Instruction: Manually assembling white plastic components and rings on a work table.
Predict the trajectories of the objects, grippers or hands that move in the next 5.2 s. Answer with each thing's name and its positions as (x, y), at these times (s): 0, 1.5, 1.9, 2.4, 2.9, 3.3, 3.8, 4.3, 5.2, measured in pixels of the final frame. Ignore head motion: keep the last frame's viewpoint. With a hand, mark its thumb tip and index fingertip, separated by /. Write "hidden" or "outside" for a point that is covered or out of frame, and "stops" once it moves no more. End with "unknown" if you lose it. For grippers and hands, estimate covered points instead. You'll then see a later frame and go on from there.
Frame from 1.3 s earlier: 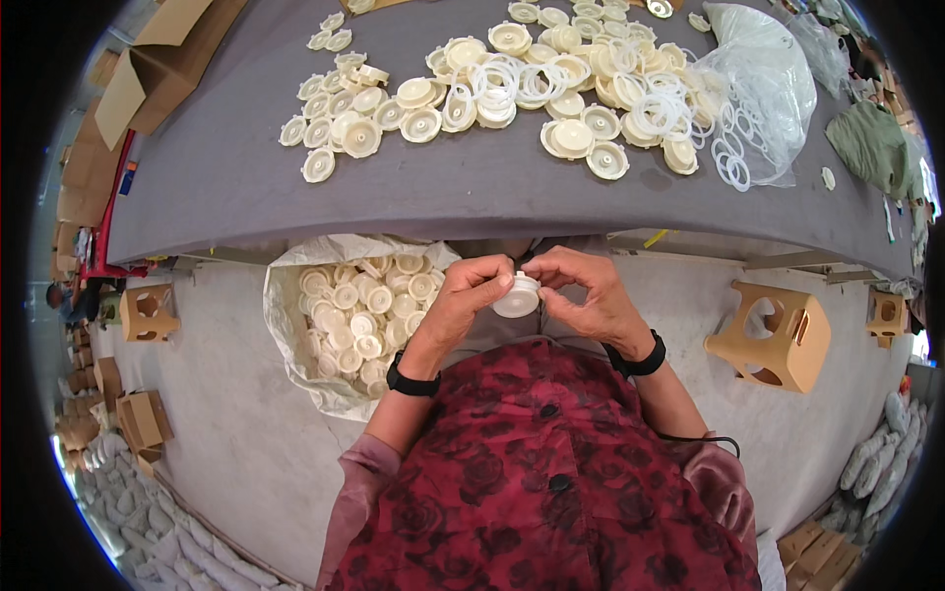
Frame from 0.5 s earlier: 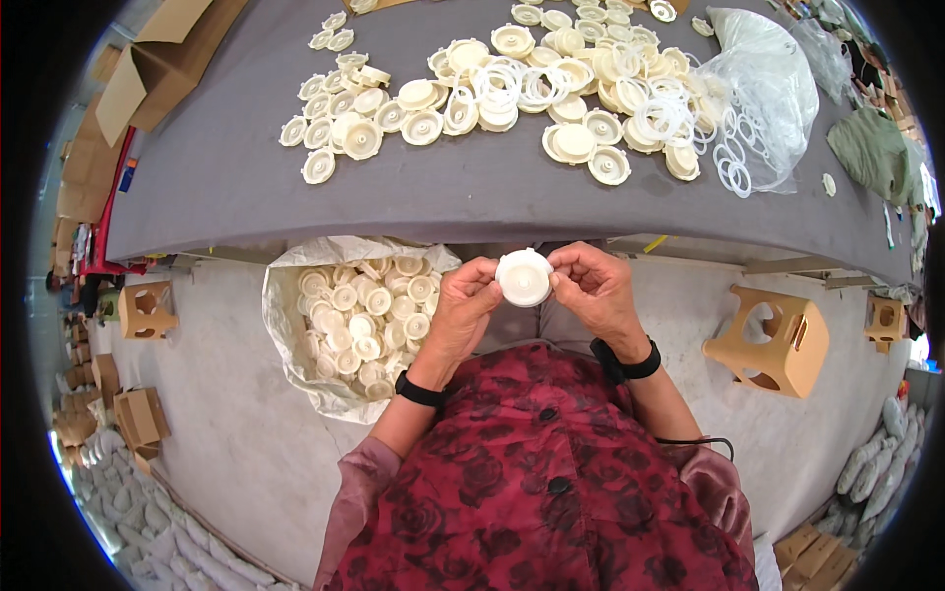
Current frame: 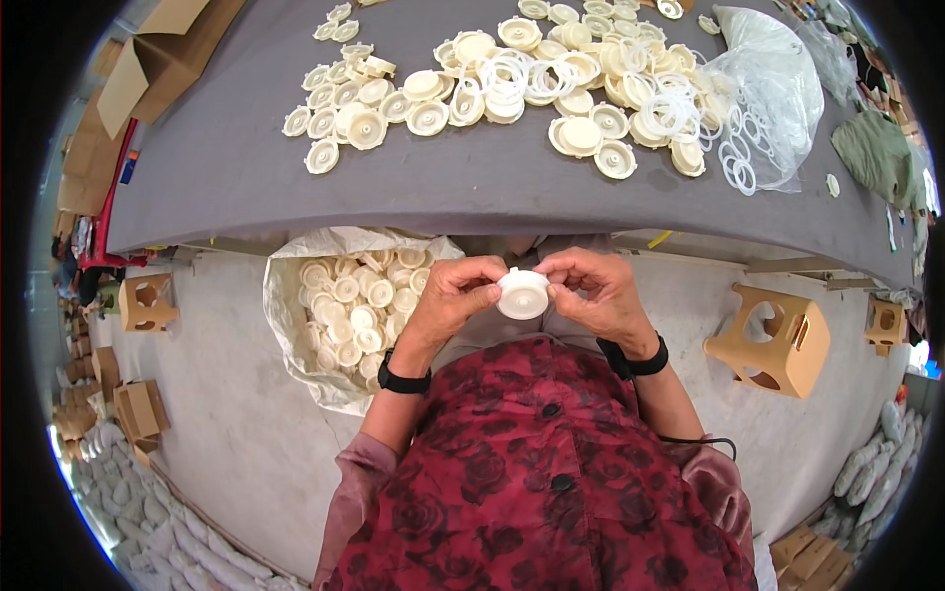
left hand: (505, 294)/(511, 289) (514, 278)/(522, 274) (505, 279)/(513, 265) (517, 289)/(523, 280) (504, 277)/(512, 261) (515, 289)/(522, 283) (361, 302)/(361, 285) (530, 233)/(537, 216) (582, 156)/(570, 115)
right hand: (553, 291)/(540, 272) (543, 279)/(531, 266) (555, 273)/(546, 264) (541, 281)/(532, 267) (553, 278)/(545, 261) (535, 285)/(532, 269) (618, 164)/(624, 153) (637, 102)/(643, 101) (658, 100)/(654, 103)

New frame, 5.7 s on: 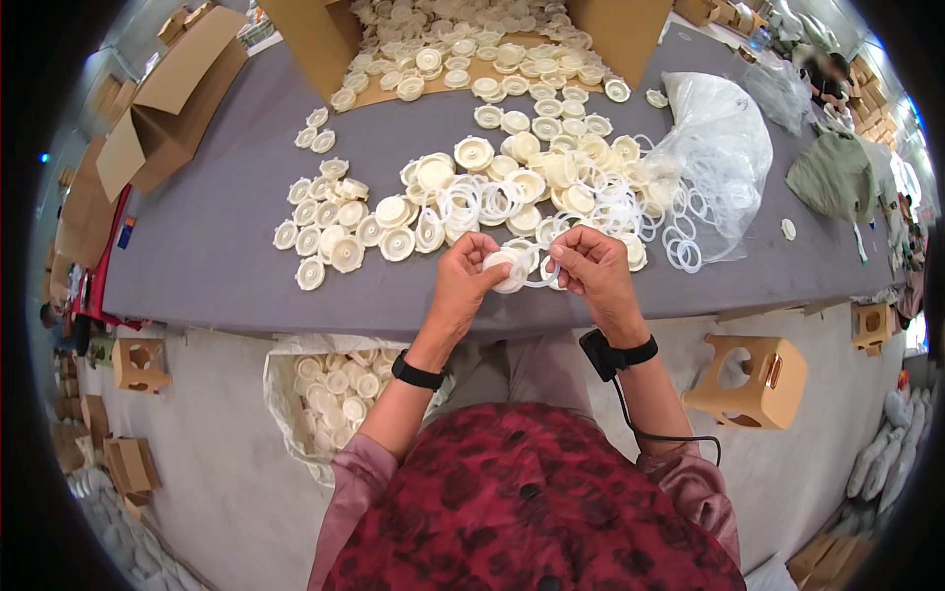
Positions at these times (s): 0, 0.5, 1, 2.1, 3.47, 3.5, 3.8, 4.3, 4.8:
cream plastic cap: (503, 270) (497, 296) (497, 312) (493, 301) (485, 322) (485, 323) (489, 342) (497, 320) (485, 340)
translucent white sealing ring: (536, 266) (501, 297) (498, 310) (493, 304) (485, 323) (485, 324) (489, 342) (497, 321) (486, 340)
left hand: (509, 264)/(497, 249) (487, 289)/(491, 272) (489, 304)/(497, 288) (472, 297)/(479, 277) (461, 314)/(474, 293) (462, 315)/(474, 294) (478, 331)/(484, 302) (480, 326)/(482, 301) (470, 334)/(475, 332)
right hand: (555, 248)/(554, 250) (513, 281)/(516, 286) (507, 289)/(511, 291) (514, 304)/(511, 289) (511, 321)/(507, 311) (512, 319)/(509, 306) (517, 335)/(508, 321) (521, 319)/(517, 305) (518, 340)/(502, 319)

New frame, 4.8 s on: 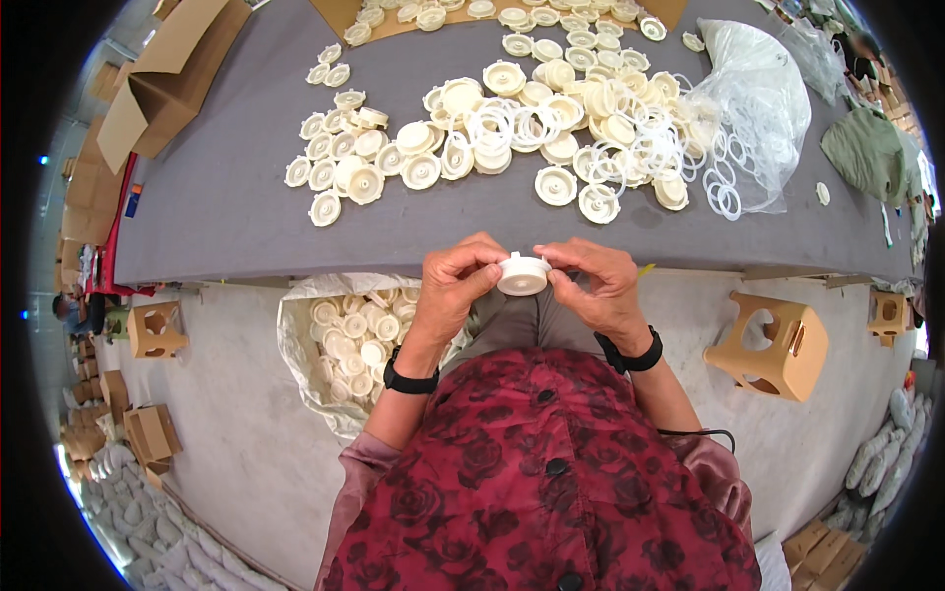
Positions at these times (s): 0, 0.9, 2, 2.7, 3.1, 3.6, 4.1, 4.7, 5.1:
cream plastic cap: (521, 275) (531, 262) (516, 270) (525, 250) (515, 252) hidden hidden hidden hidden
cream plastic cap: (555, 185) (555, 185) (555, 185) (555, 185) (555, 185) (555, 185) (555, 185) (542, 211) (533, 216)
translucent white sealing ring: (521, 275) (531, 262) (516, 270) (525, 252) (515, 253) hidden hidden hidden hidden
translucent white sealing ring: hidden hidden hidden hidden hidden hidden (622, 187) (570, 201) (533, 215)
left hand: (503, 268)/(509, 266) (513, 269)/(517, 250) (488, 249)/(504, 250) (521, 271)/(507, 233) (525, 276)/(505, 239) (366, 334)/(361, 312) (544, 227)/(550, 206) (530, 212)/(532, 214) (516, 226)/(522, 218)
right hand: (556, 276)/(540, 252) (560, 257)/(554, 244) (540, 281)/(529, 258) (553, 253)/(539, 243) (531, 269)/(527, 245) (582, 208)/(589, 196) (618, 188)/(618, 185) (592, 208)/(596, 198) (548, 254)/(542, 232)

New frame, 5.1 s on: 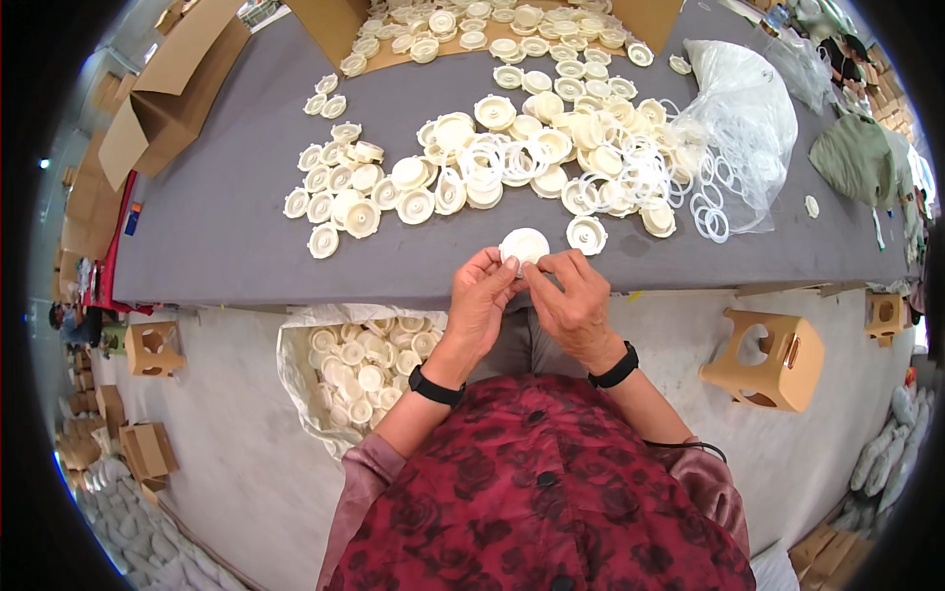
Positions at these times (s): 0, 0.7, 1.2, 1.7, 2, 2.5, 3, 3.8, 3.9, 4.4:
cream plastic cap: (524, 250) (529, 261) (529, 262) (530, 287) (529, 308) (529, 323) (523, 307) (525, 303) (520, 307) (500, 349)
translucent white sealing ring: (524, 248) (528, 265) (530, 269) (530, 294) (528, 310) (528, 321) (522, 307) (525, 302) (520, 306) (500, 349)
left hand: (508, 259)/(514, 251) (515, 275)/(519, 264) (513, 276)/(519, 266) (504, 280)/(516, 287) (503, 289)/(512, 307) (519, 303)/(523, 316) (499, 299)/(504, 289) (506, 309)/(510, 294) (500, 310)/(506, 300) (491, 341)/(494, 335)
right hand: (539, 286)/(532, 265) (551, 273)/(555, 265) (555, 271)/(555, 267) (556, 289)/(548, 264) (555, 302)/(544, 283) (546, 309)/(532, 295) (549, 299)/(543, 282) (551, 294)/(543, 286) (550, 299)/(543, 292) (513, 332)/(514, 315)

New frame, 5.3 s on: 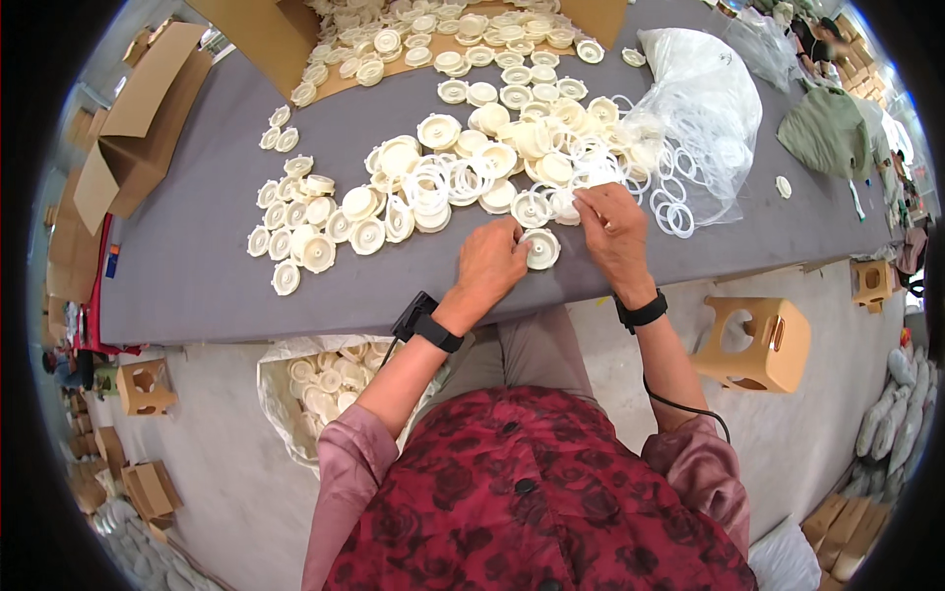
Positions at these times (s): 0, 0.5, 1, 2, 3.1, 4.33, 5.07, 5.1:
cream plastic cap: (539, 248) (514, 276) (482, 294) (473, 314) (484, 308) (476, 313) (485, 307) (485, 308)
translucent white sealing ring: hidden (534, 251) (494, 287) (484, 307) (489, 297) (482, 304) (490, 302) (490, 302)
left hand: (530, 243)/(515, 240) (501, 271)/(489, 274) (477, 294)/(472, 299) (480, 300)/(481, 282) (481, 301)/(477, 296) (472, 305)/(461, 296) (470, 308)/(463, 285) (470, 310)/(463, 284)
right hand: (580, 204)/(579, 197) (560, 246)/(557, 241) (518, 305)/(509, 294) (498, 315)/(498, 309) (511, 307)/(512, 289) (505, 320)/(507, 307) (507, 334)/(482, 320) (507, 336)/(481, 322)

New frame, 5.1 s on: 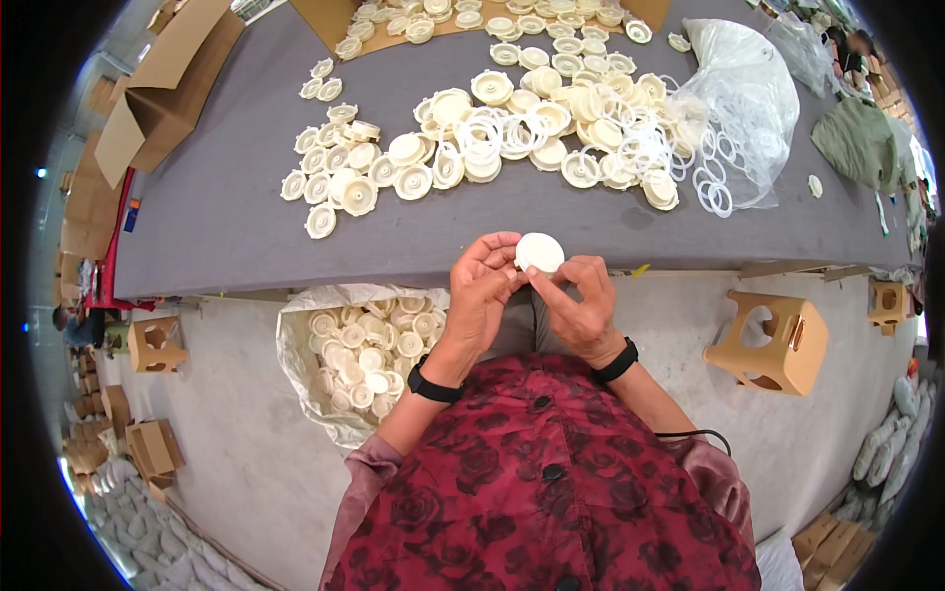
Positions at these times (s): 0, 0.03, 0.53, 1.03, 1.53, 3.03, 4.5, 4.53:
cream plastic cap: (537, 254) (537, 255) (526, 256) (525, 284) (516, 298) (533, 284) (518, 302) (518, 303)
translucent white sealing ring: (537, 254) (537, 255) (526, 256) (525, 284) (516, 298) (533, 284) (518, 302) (518, 303)
left hand: (517, 259)/(511, 236) (516, 261)/(511, 235) (508, 271)/(497, 241) (498, 278)/(505, 255) (511, 289)/(512, 274) (511, 285)/(521, 268) (499, 284)/(507, 281) (499, 285)/(507, 282)
right hand: (551, 290)/(530, 271) (551, 292)/(529, 272) (550, 277)/(550, 249) (550, 287)/(547, 270) (544, 293)/(541, 277) (561, 281)/(553, 270) (546, 308)/(535, 287) (545, 308)/(535, 289)

